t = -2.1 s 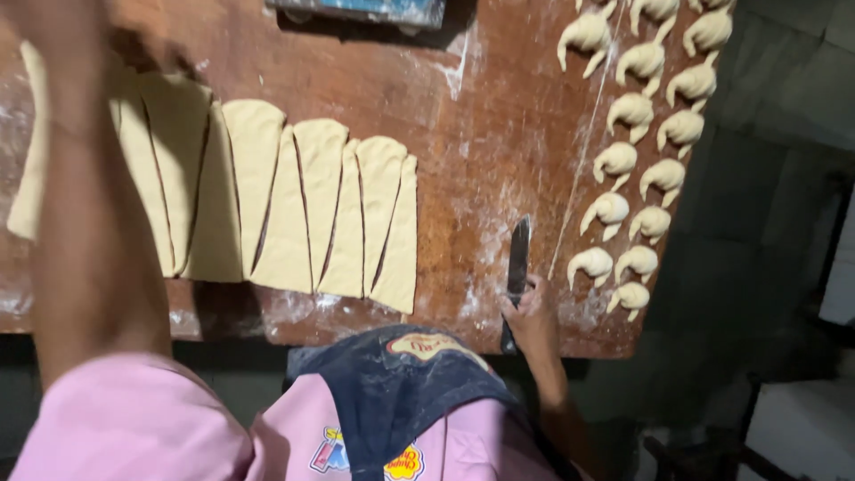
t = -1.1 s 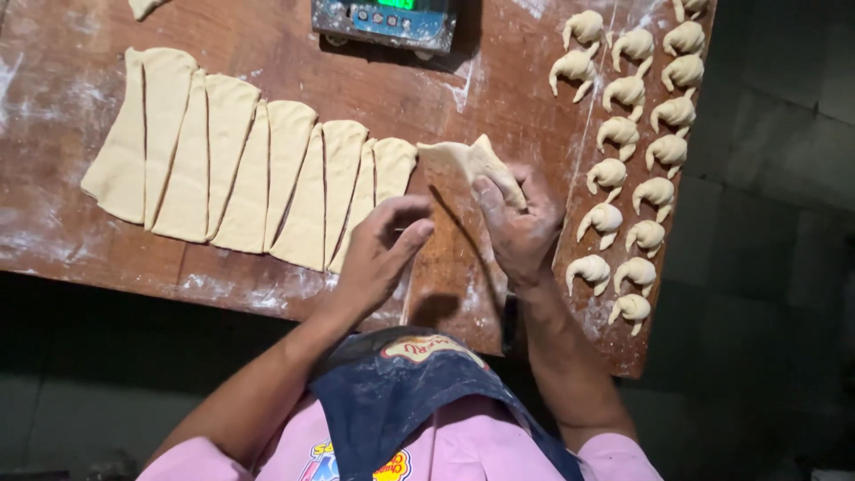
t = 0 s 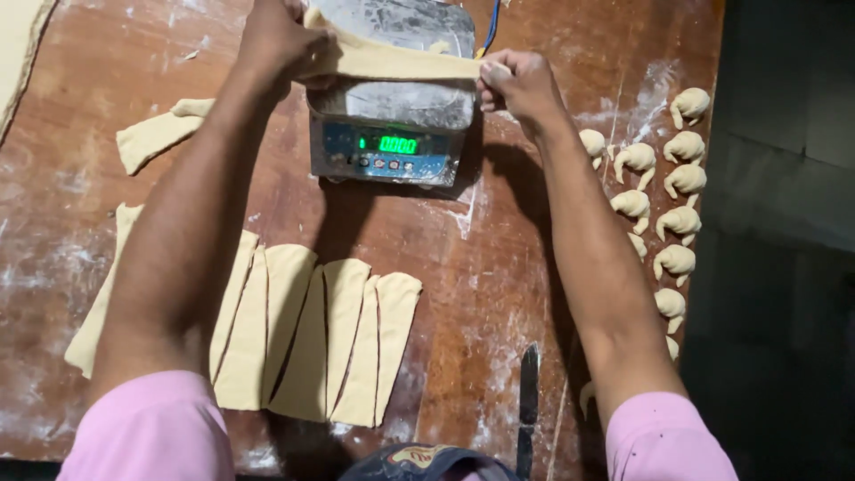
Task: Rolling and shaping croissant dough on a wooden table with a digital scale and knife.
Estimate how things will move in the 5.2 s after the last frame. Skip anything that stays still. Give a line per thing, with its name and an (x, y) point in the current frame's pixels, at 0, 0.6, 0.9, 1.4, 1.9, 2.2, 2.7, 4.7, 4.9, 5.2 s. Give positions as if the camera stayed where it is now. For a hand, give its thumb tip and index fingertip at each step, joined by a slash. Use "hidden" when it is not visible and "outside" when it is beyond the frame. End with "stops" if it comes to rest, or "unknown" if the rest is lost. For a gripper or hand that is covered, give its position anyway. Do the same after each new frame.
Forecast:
black-handled knife: (526, 412) (526, 412) (515, 398) (329, 245) (192, 175) (193, 196) (193, 196) (241, 217) (322, 299) (425, 379)
croissant dough triangle: (387, 59) (388, 68) (388, 68) (388, 68) (388, 68) (388, 68) (382, 64) (359, 60) (376, 94) (404, 152)
small dough scrap: (130, 156) (130, 156) (130, 156) (130, 156) (99, 161) (114, 143) (358, 40) hidden hidden hidden
left hand: (331, 36)/(320, 36) (196, 122)/(184, 104) (161, 142)/(145, 133) (179, 169)/(168, 164) (163, 161)/(149, 164) (197, 157)/(188, 148) (372, 52)/(373, 43) (345, 46)/(339, 44) unknown
right hand: (481, 69)/(478, 77) (538, 342)/(545, 331) (503, 413)/(526, 391) (340, 261)/(346, 250) (220, 190)/(223, 180) (230, 154)/(227, 124) (398, 58)/(389, 40) (273, 243)/(279, 222) (341, 326)/(344, 307) (407, 415)/(420, 400)

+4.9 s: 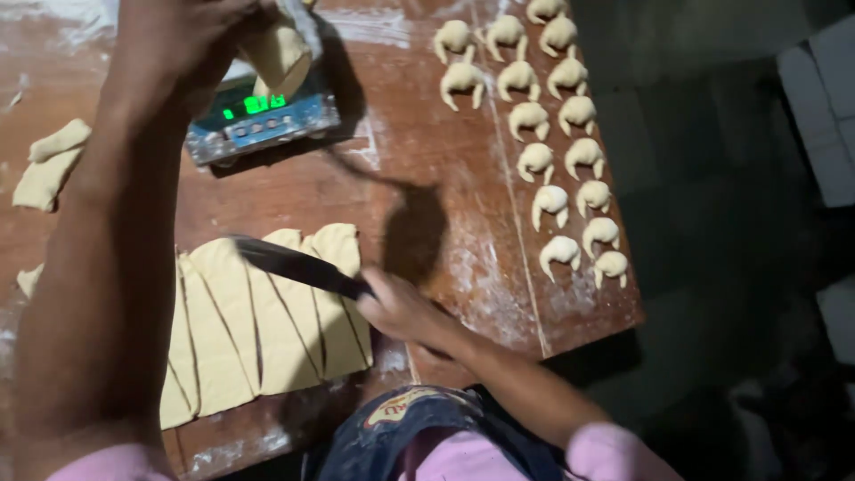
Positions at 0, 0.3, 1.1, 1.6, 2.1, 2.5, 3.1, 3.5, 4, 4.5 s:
black-handled knife: (331, 279) (451, 311) (450, 299) (436, 291) (423, 343) (426, 357) stops
croissant dough triangle: (294, 56) (346, 104) (390, 207) (405, 213) (398, 213) (391, 215) (397, 216) (393, 209) (393, 208) (401, 233)
right hand: (360, 298)/(356, 280) (454, 351)/(460, 334) (453, 319)/(459, 307) (439, 327)/(446, 309) (441, 357)/(435, 329) (414, 274)/(414, 256) (425, 255)/(425, 242) (423, 222)/(422, 212) (419, 243)/(411, 217) (403, 263)/(424, 208)

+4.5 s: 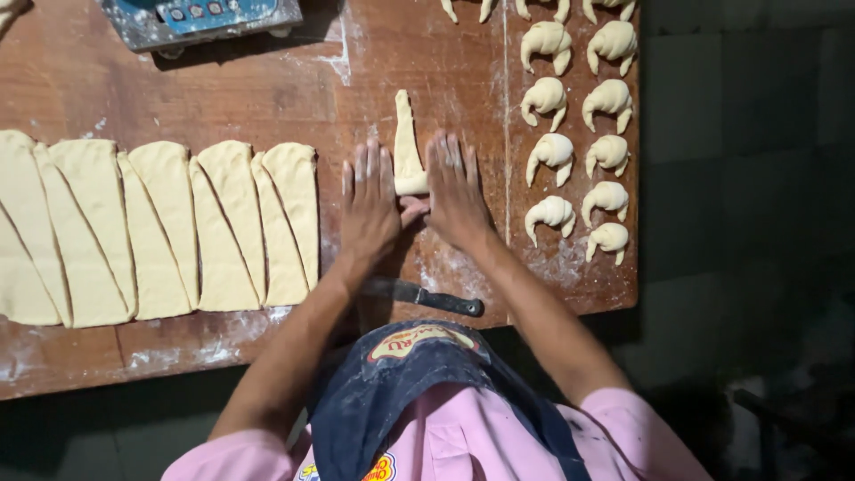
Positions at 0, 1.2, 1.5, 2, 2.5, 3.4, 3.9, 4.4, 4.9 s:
black-handled knife: (421, 297) (421, 297) (421, 297) (421, 297) (421, 297) (421, 297) (421, 297) (421, 297) (446, 284)
croissant dough triangle: (409, 167) (414, 133) (416, 142) (416, 131) (417, 98) (471, 80) (504, 41) (491, 37) (491, 37)
croissant dough triangle: (297, 194) (297, 194) (297, 194) (297, 194) (297, 194) (297, 194) (297, 194) (297, 194) (322, 184)
left hand: (421, 198)/(380, 149) (423, 183)/(377, 126) (428, 196)/(384, 141) (430, 194)/(386, 134) (429, 131)/(370, 63) (456, 93)/(455, 74) (487, 78)/(487, 51) (413, 104)/(409, 100) (318, 143)/(315, 137)
right hand: (409, 200)/(435, 141) (413, 173)/(447, 115) (416, 187)/(445, 132) (415, 177)/(446, 123) (407, 126)/(458, 57) (479, 92)/(479, 69) (506, 79)/(526, 35) (512, 110)/(521, 91) (482, 307)/(479, 276)

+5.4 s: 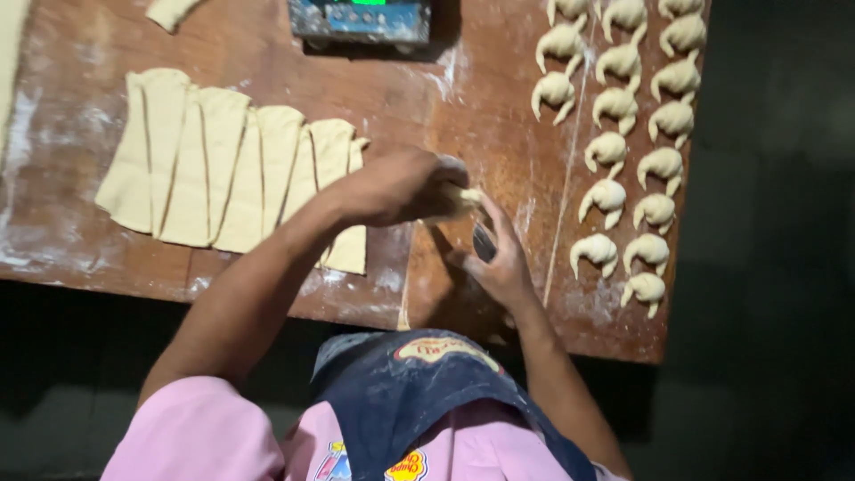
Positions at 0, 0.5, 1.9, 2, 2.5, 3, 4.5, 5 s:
black-handled knife: (484, 244) (484, 244) (528, 278) (504, 241) (192, 18) (202, 39) (202, 39) (178, 40)
croissant dough triangle: (457, 198) (377, 22) outside outside outside outside outside outside
small dough scrap: (166, 15) (166, 15) outside outside outside outside hidden hidden
left hand: (453, 203)/(451, 189) outside (195, 45)/(163, 24) (193, 44)/(161, 25) (189, 24)/(166, 11) (206, 17)/outside outside outside
right hand: (454, 251)/(478, 204) (461, 102)/(454, 109) (528, 302)/(539, 283) (505, 265)/(514, 249) (235, 52)/(251, 48) (233, 15)/outside outside (267, 91)/(260, 74)

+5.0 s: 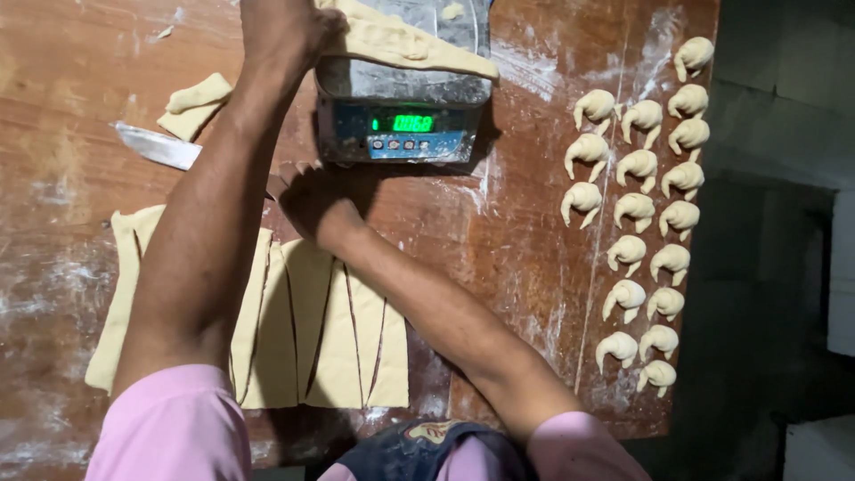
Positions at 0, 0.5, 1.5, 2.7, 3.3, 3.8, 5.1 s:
black-handled knife: (194, 156) (365, 305) (509, 371) (479, 364) hidden hidden (531, 435)
croissant dough triangle: (401, 44) (423, 66) (448, 219) (465, 255) (464, 262) (464, 255) (476, 255)
left hand: (339, 17)/(315, 3) (402, 21)/(396, 26) (438, 264)/(431, 253) (451, 311)/(448, 296) (443, 313)/(441, 291) (440, 291)/(435, 283) (446, 326)/(460, 290)
right hand: (289, 200)/(282, 184) (399, 339)/(393, 322) (489, 384)/(493, 374) (472, 399)/(482, 386) (466, 331)/(472, 309) (478, 294)/(480, 290) (481, 317)/(489, 288)

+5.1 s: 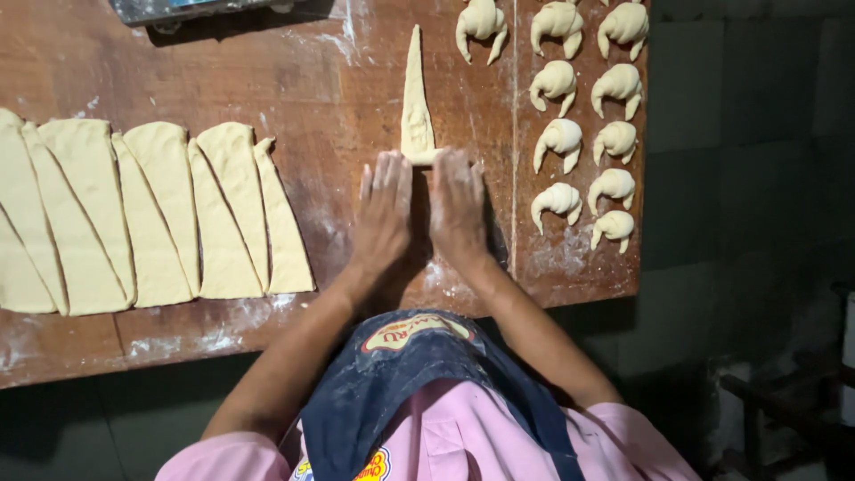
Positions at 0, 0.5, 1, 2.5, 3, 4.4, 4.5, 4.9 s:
croissant dough triangle: (417, 118) (415, 153) (413, 141) (420, 171) (415, 156) (418, 125) (418, 125) (457, 112)
left hand: (400, 203)/(400, 157) (388, 201)/(393, 167) (429, 178)/(381, 109) (388, 189)/(394, 175) (429, 194)/(380, 137) (398, 132)/(390, 125) (397, 132)/(391, 124) (445, 126)/(435, 114)
right hand: (447, 192)/(442, 154) (443, 195)/(438, 171) (415, 170)/(444, 105) (445, 184)/(441, 163) (411, 186)/(453, 131) (432, 147)/(446, 113) (428, 149)/(444, 98) (469, 133)/(464, 102)

